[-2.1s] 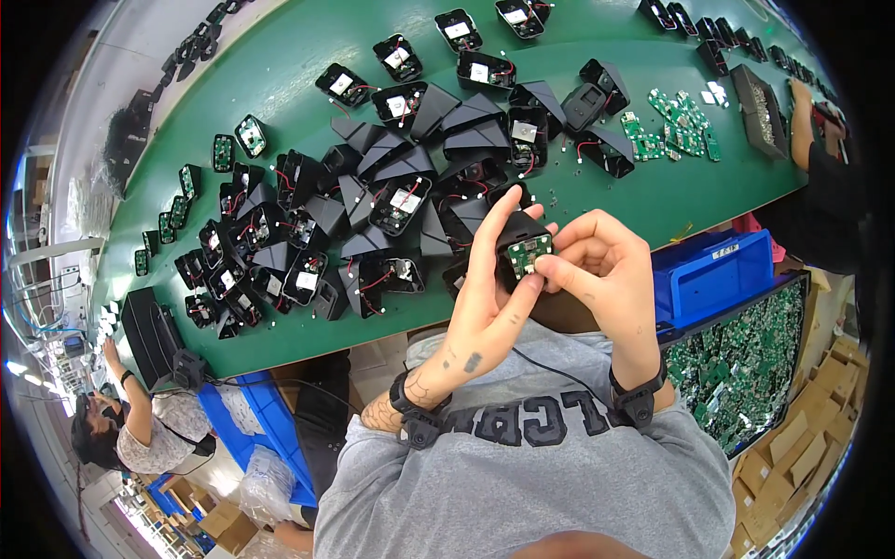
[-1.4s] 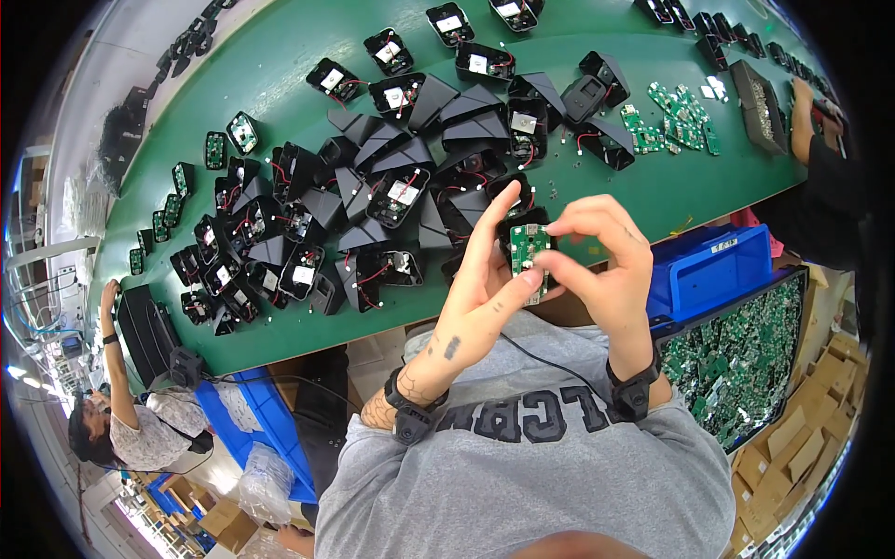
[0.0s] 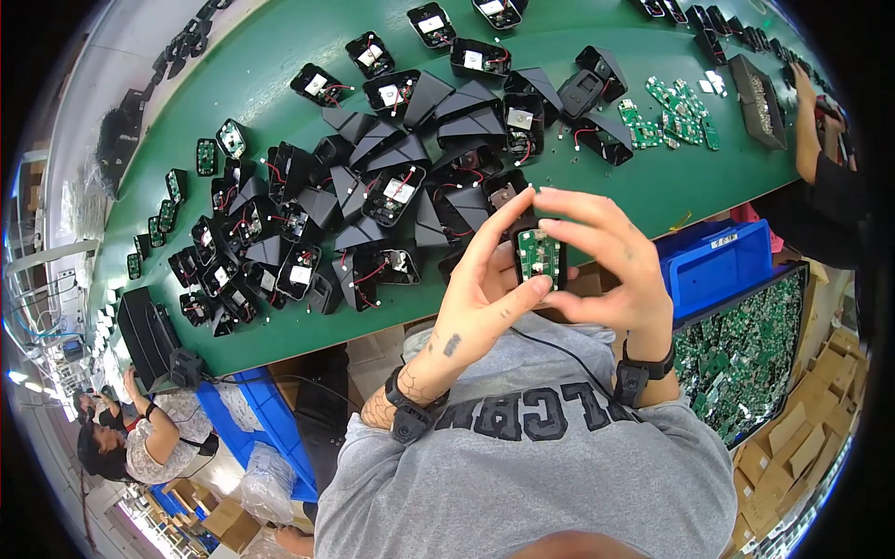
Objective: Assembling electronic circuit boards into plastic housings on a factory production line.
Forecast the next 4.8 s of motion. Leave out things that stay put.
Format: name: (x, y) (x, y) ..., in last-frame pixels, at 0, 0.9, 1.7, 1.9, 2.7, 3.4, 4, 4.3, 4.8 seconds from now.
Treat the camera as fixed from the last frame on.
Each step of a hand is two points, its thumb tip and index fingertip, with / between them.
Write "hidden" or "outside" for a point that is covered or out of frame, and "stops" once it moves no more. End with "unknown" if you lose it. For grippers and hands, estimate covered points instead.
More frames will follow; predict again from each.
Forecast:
black plastic housing: (538, 260) (538, 262) (262, 105) (257, 109) (219, 144) stops
green circuit board: (538, 259) (532, 267) (263, 102) (258, 107) (218, 142) stops
black plastic housing: (317, 85) (317, 85) (317, 85) (317, 85) (408, 177) (505, 205) (518, 218) (518, 225) (508, 215)
green circuit board: (646, 133) (646, 133) (646, 133) (667, 140) (536, 312) (548, 267) (556, 258) (547, 242) (524, 224)
left hand: (550, 285)/(524, 192) (537, 277)/(524, 216) (269, 107)/(246, 98) (268, 105)/(245, 103) (402, 184)/(396, 130) (505, 202)/(506, 165) (516, 216)/(519, 176) (511, 228)/(514, 186) (525, 242)/(505, 177)
right hand: (553, 283)/(552, 213) (541, 268)/(530, 221) (639, 138)/(659, 121) (653, 142)/(670, 127) (571, 260)/(578, 245) (565, 257)/(573, 245) (571, 239)/(575, 221) (564, 223)/(562, 203) (557, 251)/(558, 225)

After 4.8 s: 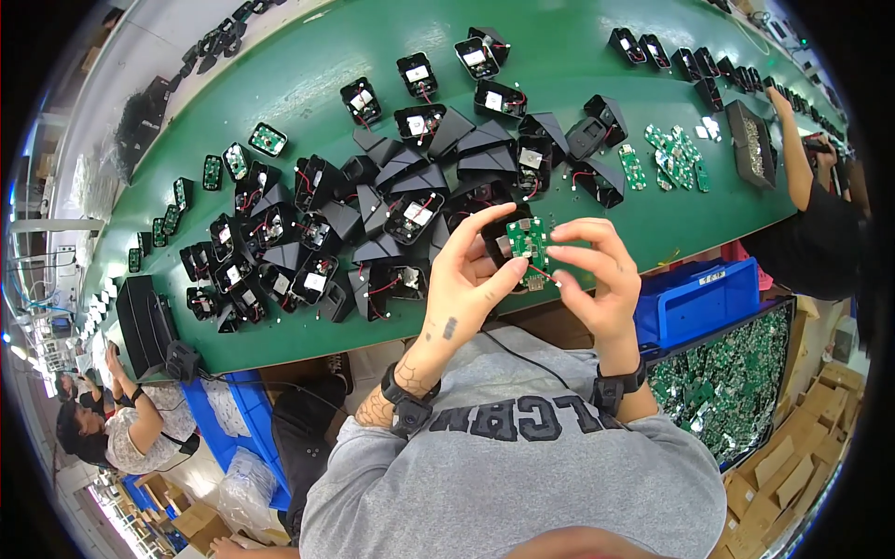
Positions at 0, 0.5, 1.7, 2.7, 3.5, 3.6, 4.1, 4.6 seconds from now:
black plastic housing: (512, 243) (506, 238) (529, 238) (532, 255) (515, 255) (513, 246) (527, 257) (532, 259)
green circuit board: (529, 250) (527, 241) hidden hidden (556, 253) (544, 259) (531, 260) (535, 259)
left hand: (528, 267)/(513, 209) (527, 259)/(508, 204) (509, 271)/(532, 205) (506, 287)/(539, 226) (524, 288)/(516, 213) (521, 276)/(519, 213) (532, 283)/(522, 215) (534, 287)/(520, 220)
right hand: (555, 276)/(557, 253) (540, 276)/(544, 265) (529, 278)/(525, 270) (527, 284)/(531, 259) (563, 244)/(562, 250) (559, 249)/(559, 253) (544, 265)/(556, 231) (542, 260)/(539, 217)

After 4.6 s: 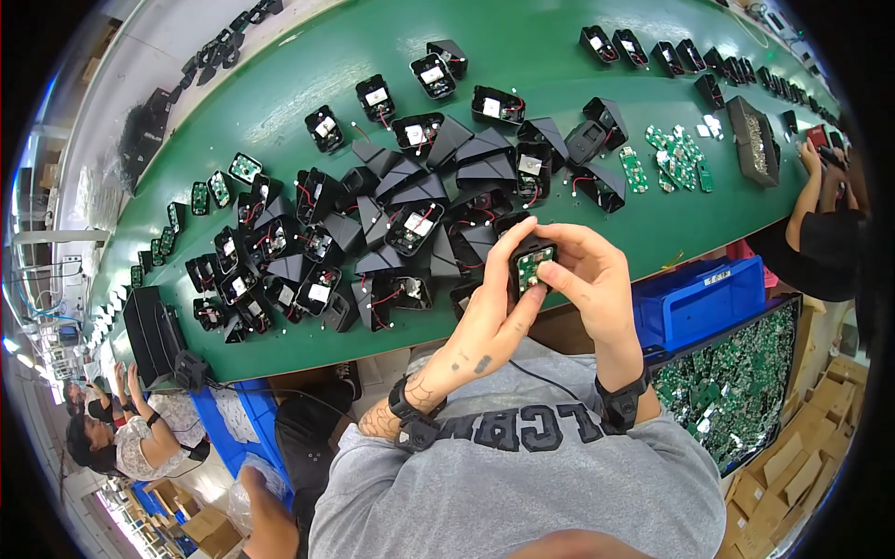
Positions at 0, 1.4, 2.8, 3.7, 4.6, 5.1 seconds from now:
black plastic housing: (531, 268) (258, 128) stops
green circuit board: (534, 268) (256, 128) stops
black plastic housing: (324, 129) (328, 135) (538, 155) (524, 151) stops
green circuit board: (633, 170) (663, 112) (562, 156) (543, 130) (555, 141) (560, 150)
left hand: (535, 295)/(520, 228) (324, 136)/(306, 129) (547, 187)/(526, 128) (539, 184)/(498, 126) (535, 191)/(492, 130) (545, 199)/(504, 129)
right hand: (542, 268)/(539, 226) (666, 137)/(669, 125) (572, 171)/(571, 150) (558, 180)/(556, 163) (552, 188)/(545, 186) (553, 192)/(546, 196)

